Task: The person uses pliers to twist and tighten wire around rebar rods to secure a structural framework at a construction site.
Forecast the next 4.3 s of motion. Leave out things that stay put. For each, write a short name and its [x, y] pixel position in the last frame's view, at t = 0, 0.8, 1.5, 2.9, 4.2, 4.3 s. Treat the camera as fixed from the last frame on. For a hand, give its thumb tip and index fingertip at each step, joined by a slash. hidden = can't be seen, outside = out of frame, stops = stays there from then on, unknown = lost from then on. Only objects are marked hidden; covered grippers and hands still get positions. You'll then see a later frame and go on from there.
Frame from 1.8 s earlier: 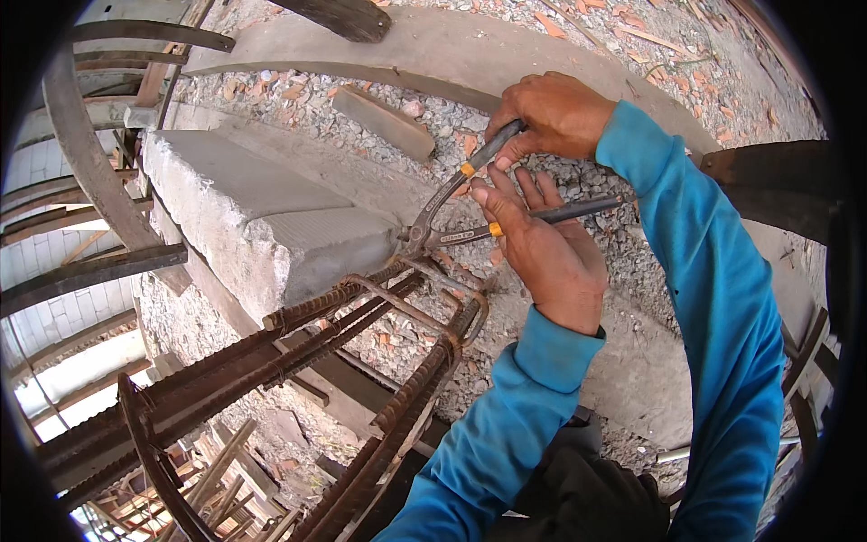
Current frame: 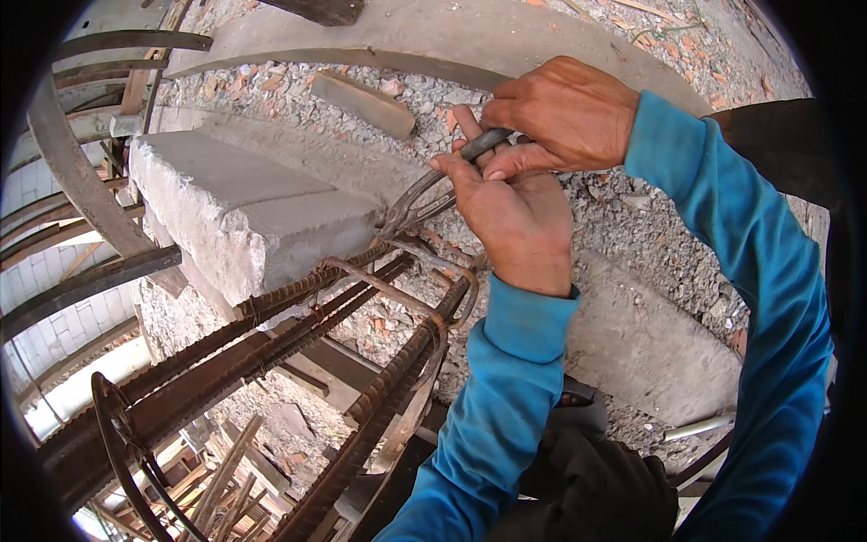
steel pliers with black and orange handles: [447, 176] [481, 207] [458, 184] [495, 257] [584, 284] [555, 273]
left hand: [437, 162]/[464, 118] [427, 386]/[427, 389] [374, 437]/[342, 386] [378, 443]/[330, 379] [355, 438]/[320, 382] [346, 440]/[311, 385]
right hand: [508, 172]/[511, 122] [547, 205]/[539, 179] [521, 164]/[474, 148] [515, 277]/[537, 285] [610, 321]/[594, 291] [589, 302]/[573, 262]

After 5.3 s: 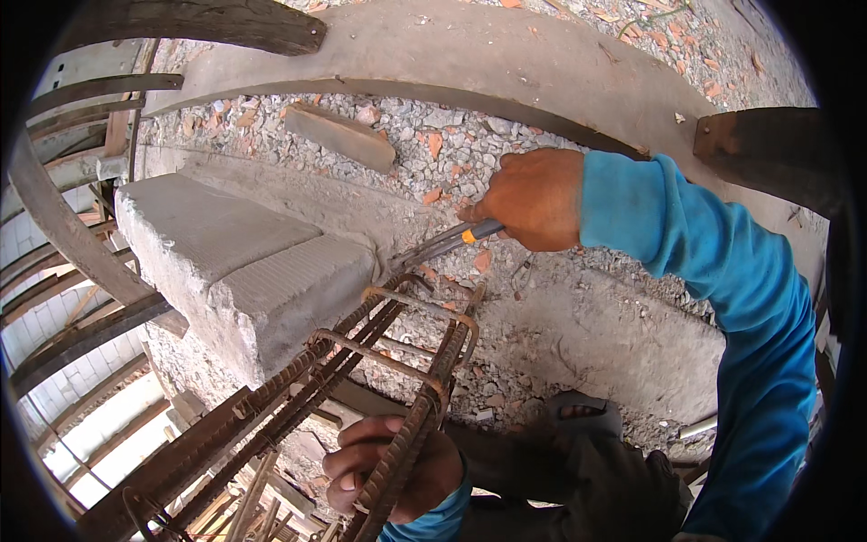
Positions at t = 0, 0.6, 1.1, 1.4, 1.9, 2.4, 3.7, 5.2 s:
steel pliers with black and orange handles: [458, 237] [459, 246] [481, 268] [451, 233] [463, 252] [465, 260] [467, 247] [482, 265]
left hand: [370, 499]/[343, 468] [374, 503]/[344, 468] [362, 479]/[332, 443] [371, 457]/[342, 434] [373, 445]/[352, 407] [374, 460]/[343, 426] [369, 456]/[349, 428] [361, 466]/[361, 457]
right hand: [523, 229]/[490, 221] [512, 241]/[491, 226] [508, 301]/[526, 297] [501, 224]/[477, 195] [516, 268]/[495, 247] [507, 285]/[516, 273] [505, 247]/[506, 239] [509, 286]/[506, 272]

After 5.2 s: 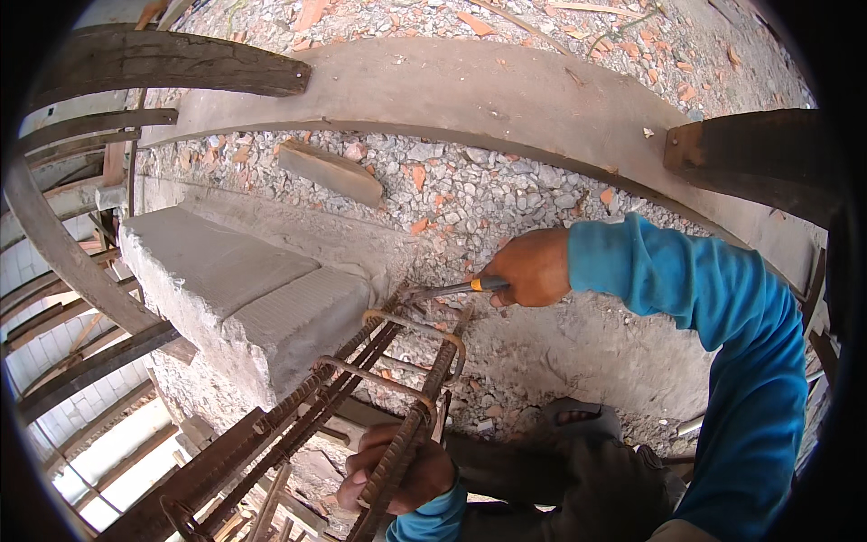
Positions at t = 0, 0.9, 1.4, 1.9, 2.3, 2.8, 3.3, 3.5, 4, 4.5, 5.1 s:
steel pliers with black and orange handles: [469, 286] [450, 252] [440, 253] [597, 326] [559, 413] [573, 350] [443, 311] [436, 308] [422, 290] [422, 289] [418, 272]
left hand: [365, 475]/[365, 467] [387, 490]/[359, 459] [366, 453]/[348, 435] [380, 458]/[365, 430] [361, 462]/[336, 439] [330, 411]/[329, 368] [331, 431]/[313, 385] [333, 413]/[312, 387] [345, 406]/[315, 389] [351, 401]/[315, 383] [359, 398]/[319, 380]
right hand: [494, 305]/[491, 291] [483, 241]/[474, 225] [491, 261]/[496, 245] [612, 360]/[606, 358] [568, 435]/[563, 427] [573, 383]/[566, 362] [500, 304]/[440, 283] [490, 298]/[428, 280] [480, 263]/[411, 259] [482, 271]/[420, 251] [445, 221]/[405, 212]

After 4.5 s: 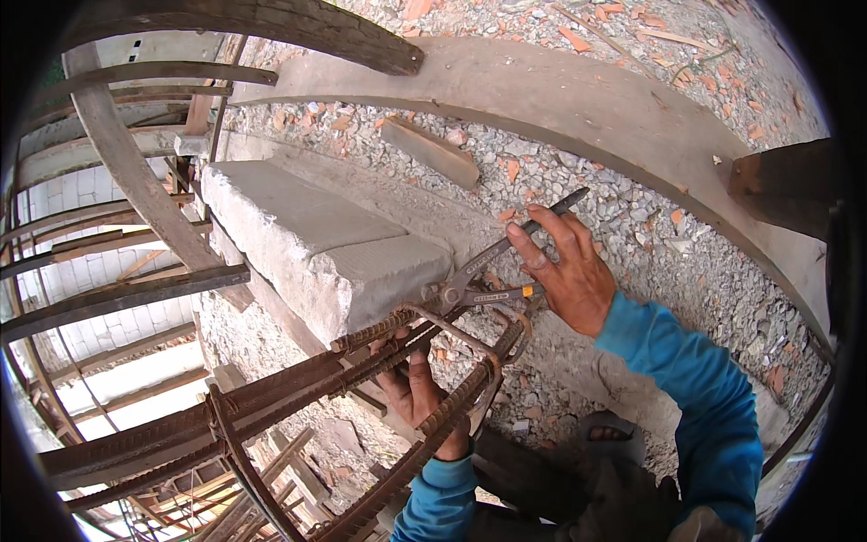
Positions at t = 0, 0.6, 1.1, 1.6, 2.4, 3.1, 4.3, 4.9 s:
steel pliers with black and orange handles: [504, 268] [505, 249] [507, 240] [510, 293] [522, 299] [525, 316] [525, 272] [517, 238]
left hand: [414, 359]/[383, 336] [423, 357]/[388, 334] [422, 361]/[386, 336] [423, 362]/[385, 337] [422, 362]/[384, 338] [432, 361]/[390, 339] [560, 404]/[538, 371] [465, 234]/[489, 233]
right hand: [559, 265]/[511, 231] [537, 209]/[505, 192] [538, 218]/[523, 213] [537, 302]/[492, 278] [550, 313]/[516, 310] [560, 360]/[537, 345] [559, 257]/[548, 241] [569, 222]/[554, 179]

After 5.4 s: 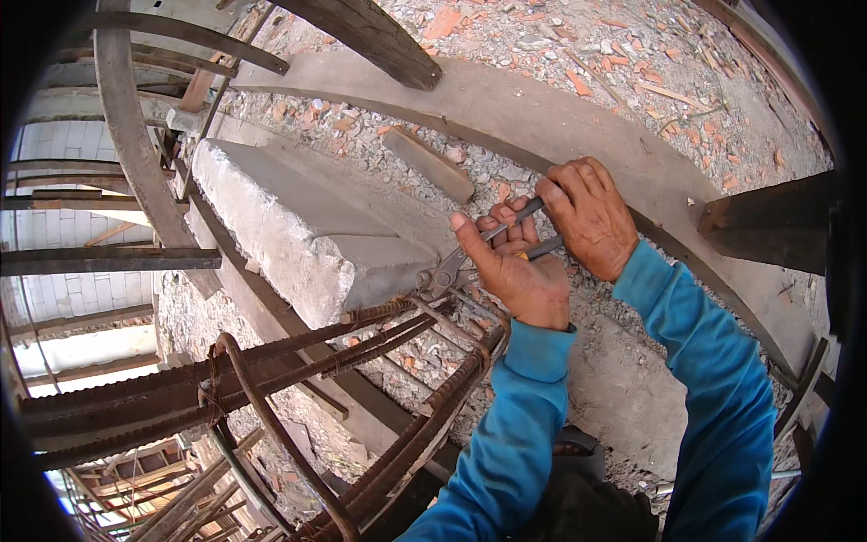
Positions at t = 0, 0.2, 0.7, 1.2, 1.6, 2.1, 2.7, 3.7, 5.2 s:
steel pliers with black and orange handles: [512, 241] [507, 268] [511, 258] [506, 241] [487, 230] [526, 243] [488, 220] [518, 293] [506, 254]
left hand: [459, 226]/[492, 225] [477, 258]/[504, 275] [477, 235]/[499, 231] [469, 236]/[488, 206] [444, 237]/[456, 194] [463, 211]/[499, 222] [429, 236]/[449, 183] [480, 248]/[502, 270] [444, 407]/[419, 397]
right hand: [557, 214]/[549, 197] [567, 289]/[557, 248] [566, 243]/[554, 211] [529, 232]/[546, 206] [499, 208]/[516, 181] [566, 259]/[550, 201] [495, 188]/[498, 160] [574, 332]/[586, 321] [557, 260]/[558, 254]

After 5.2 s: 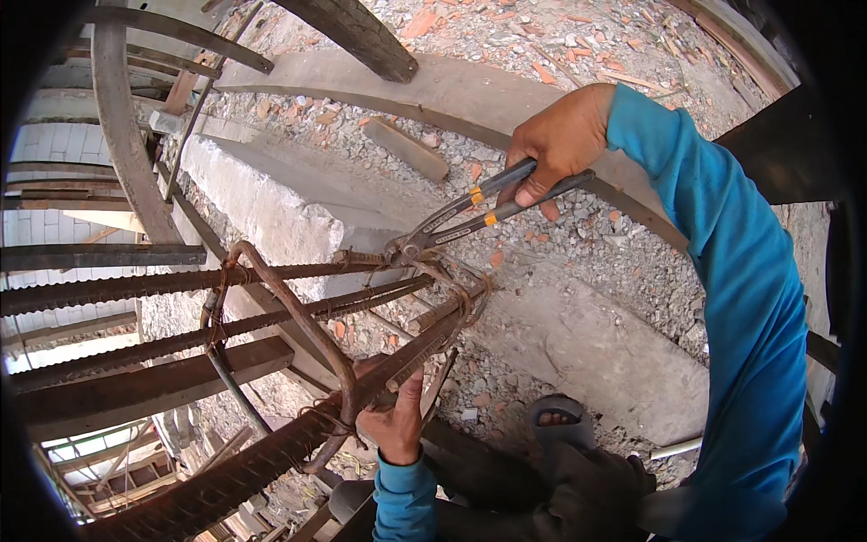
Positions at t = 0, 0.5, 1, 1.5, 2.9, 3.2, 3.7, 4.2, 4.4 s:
steel pliers with black and orange handles: [477, 211] [482, 203] [462, 198] [472, 198] [481, 279] [476, 202] [469, 293] [480, 285] [458, 179]
left hand: [428, 367]/[403, 360] [469, 339]/[442, 317] [463, 337]/[439, 318] [466, 336]/[436, 313] [462, 338]/[400, 300] [453, 370]/[359, 353] [309, 507]/[259, 390] [303, 474]/[298, 412] [289, 483]/[289, 397]
right hand: [523, 211]/[524, 212] [553, 193]/[498, 174] [522, 178]/[464, 166] [518, 194]/[469, 178] [503, 304]/[513, 301] [515, 215]/[524, 196] [506, 280]/[515, 269] [520, 316]/[523, 306] [501, 170]/[502, 155]

